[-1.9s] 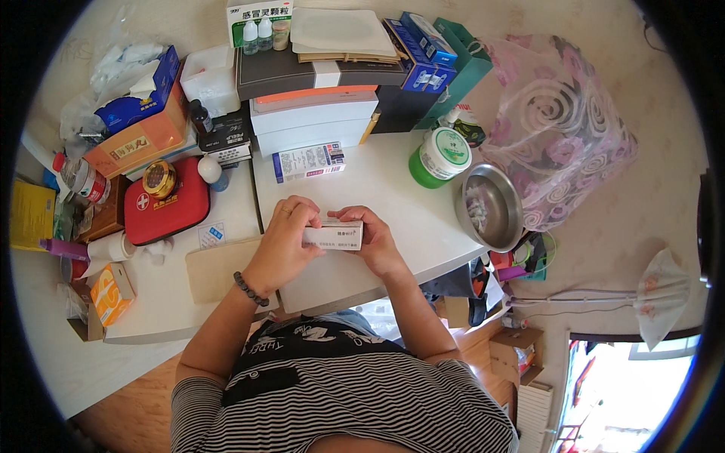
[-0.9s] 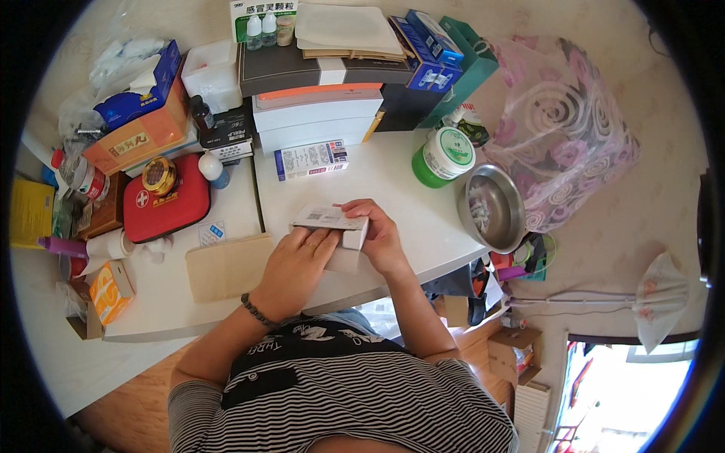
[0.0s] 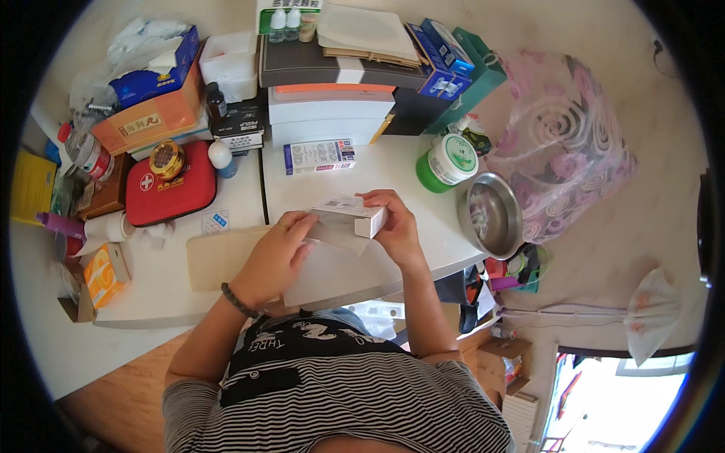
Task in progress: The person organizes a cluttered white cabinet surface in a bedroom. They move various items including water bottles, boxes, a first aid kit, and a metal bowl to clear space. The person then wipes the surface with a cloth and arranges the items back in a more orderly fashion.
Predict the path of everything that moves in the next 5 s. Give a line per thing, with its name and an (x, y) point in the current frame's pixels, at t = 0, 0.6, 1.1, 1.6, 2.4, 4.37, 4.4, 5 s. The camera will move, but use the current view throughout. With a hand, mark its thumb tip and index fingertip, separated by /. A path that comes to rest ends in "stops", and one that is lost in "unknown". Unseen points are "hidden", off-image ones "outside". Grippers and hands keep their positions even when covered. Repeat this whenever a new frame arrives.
translucent plastic bag with a white tube: (323, 224) (320, 220) (287, 207) (303, 215) (276, 192) (301, 223) (303, 224) (318, 214)
left hand: (312, 248)/(317, 220) (293, 215)/(294, 214) (258, 182)/(269, 183) (288, 225)/(286, 204) (254, 194)/(262, 185) (261, 225)/(282, 203) (266, 230)/(283, 205) (298, 262)/(306, 198)
right hand: (360, 231)/(364, 206) (366, 228)/(358, 201) (361, 236)/(359, 205) (361, 232)/(359, 203) (362, 236)/(367, 203) (351, 210)/(348, 183) (348, 211)/(345, 185) (352, 190)/(350, 165)

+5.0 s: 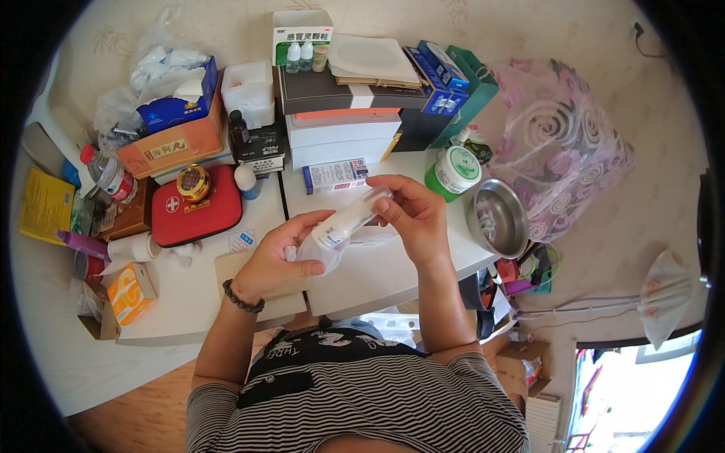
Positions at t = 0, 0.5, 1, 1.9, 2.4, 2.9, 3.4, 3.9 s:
white medicine carton: (370, 234) (370, 234) (370, 234) (370, 234) (370, 234) (354, 241) stops
translucent plastic bag with a white tube: (341, 228) (339, 227) (338, 233) (316, 242) (410, 172) (340, 216) (351, 227) (350, 233)
left hand: (327, 270)/(330, 213) (326, 268)/(329, 213) (318, 276)/(332, 220) (321, 214)/(314, 185) (346, 247)/(351, 215) (337, 256)/(341, 250) (341, 254)/(344, 244) (342, 259)/(343, 239)
right hand: (373, 202)/(369, 181) (370, 202)/(366, 181) (368, 205)/(364, 183) (322, 251)/(328, 191) (416, 179)/(421, 162) (353, 228)/(355, 211) (362, 242)/(357, 231) (364, 252)/(359, 246)

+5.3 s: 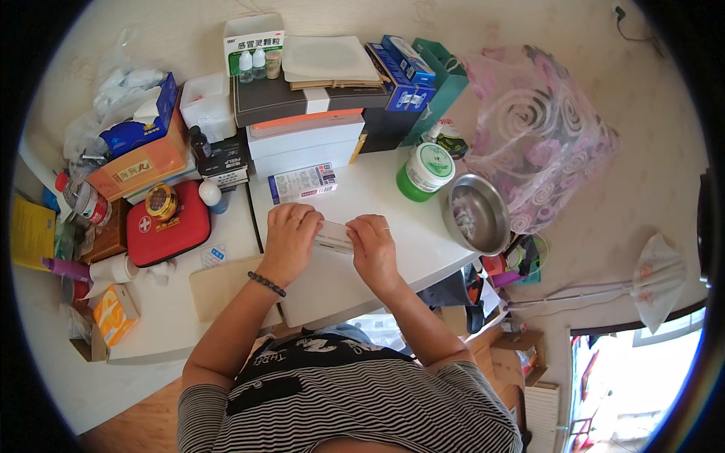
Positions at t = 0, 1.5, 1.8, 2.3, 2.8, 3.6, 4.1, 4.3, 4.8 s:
white medicine carton: (333, 237) (307, 171) (308, 168) stops
left hand: (319, 225)/(320, 218) (284, 232)/(282, 212) (290, 225)/(282, 200) (291, 219)/(281, 188) (267, 228)/(261, 200) (219, 279)/(221, 254) (207, 286)/(210, 263) (207, 285)/(209, 262) (225, 288)/(223, 262)
right hand: (352, 231)/(352, 225) (316, 180)/(336, 153) (319, 182)/(337, 160) (317, 184)/(332, 166) (314, 195)/(329, 168) (329, 180)/(340, 165) (347, 174)/(346, 164) (348, 173)/(346, 164) (352, 176)/(351, 168)

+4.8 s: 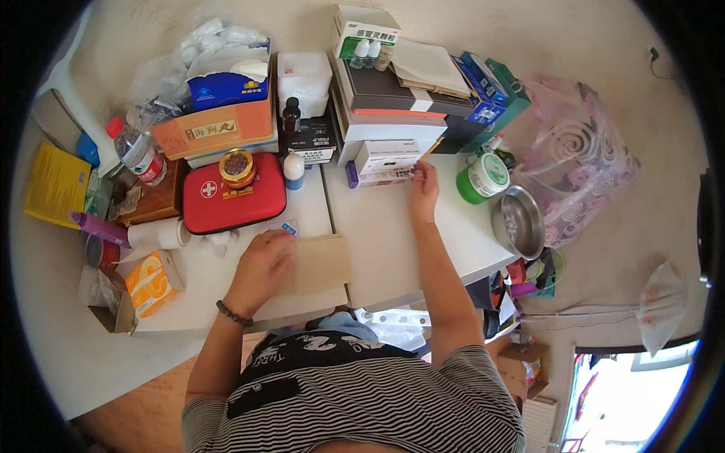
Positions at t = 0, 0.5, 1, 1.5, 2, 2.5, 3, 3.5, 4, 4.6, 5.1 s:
beige folded cloth: (310, 265) (310, 260) (337, 257) (408, 228) (435, 231) stops
blue roll-on bottle with white cap: (293, 171) (293, 171) (293, 171) (293, 171) (342, 197) (479, 203) (436, 181) (444, 180) (411, 190) (418, 203) (423, 200)
left hand: (292, 264)/(293, 239) (299, 278)/(292, 244) (310, 263)/(308, 250) (266, 205)/(258, 185) (336, 202)/(334, 170) (376, 200)/(377, 178) (363, 210)/(366, 200) (368, 211)/(369, 201) (409, 216)/(405, 188) (400, 210)/(413, 205) (394, 204)/(414, 219)
right hand: (417, 173)/(417, 166) (326, 270)/(323, 236) (365, 252)/(364, 234) (413, 226)/(421, 204) (357, 237)/(365, 205) (455, 211)/(460, 192) (442, 189)/(430, 176) (460, 192)/(439, 174) (431, 196)/(419, 191) (432, 197)/(419, 190) (444, 189)/(429, 180)

